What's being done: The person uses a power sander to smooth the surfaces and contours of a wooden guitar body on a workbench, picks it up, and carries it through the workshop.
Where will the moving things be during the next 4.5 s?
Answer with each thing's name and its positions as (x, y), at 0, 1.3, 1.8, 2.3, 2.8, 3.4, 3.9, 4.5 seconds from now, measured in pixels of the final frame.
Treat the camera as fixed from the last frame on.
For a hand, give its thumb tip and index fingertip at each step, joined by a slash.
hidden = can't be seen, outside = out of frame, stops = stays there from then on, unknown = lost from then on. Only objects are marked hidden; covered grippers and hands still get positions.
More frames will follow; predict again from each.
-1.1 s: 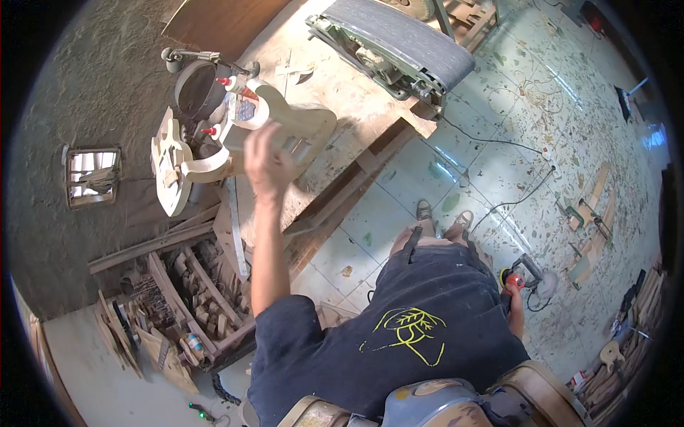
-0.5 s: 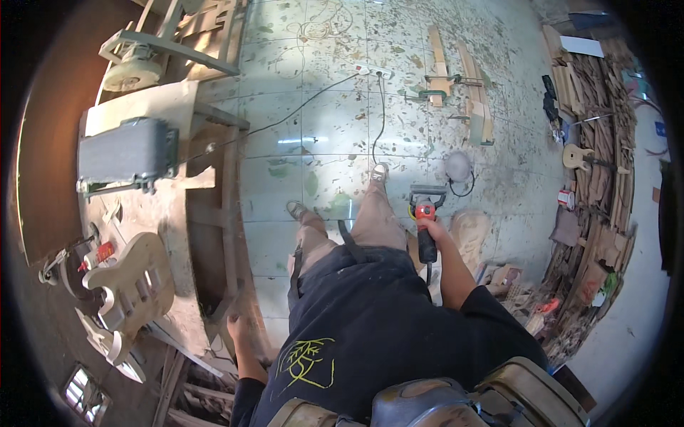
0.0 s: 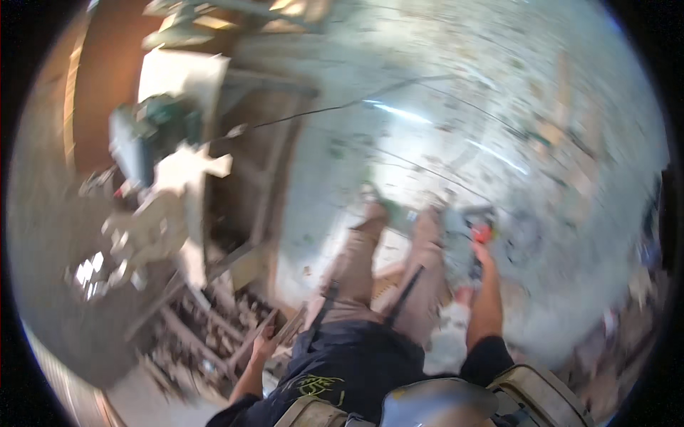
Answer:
red and black power sander with yellow pad: (481, 231) (493, 203) (488, 199) hidden hidden hidden hidden hidden
left hand: (281, 333)/(274, 324) (266, 309)/(259, 306) (306, 274)/(299, 267) (323, 196)/(325, 194) (319, 205)/(323, 207) (333, 192)/(336, 192) (331, 214)/(334, 216) (160, 270)/(166, 269)
right hand: (473, 242)/(475, 235) (486, 210)/(497, 211) (501, 229)/(511, 227) (513, 234)/(519, 234) (532, 180)/(537, 179) (540, 181)/(543, 172) (524, 147)/(522, 143) (483, 98)/(488, 96)

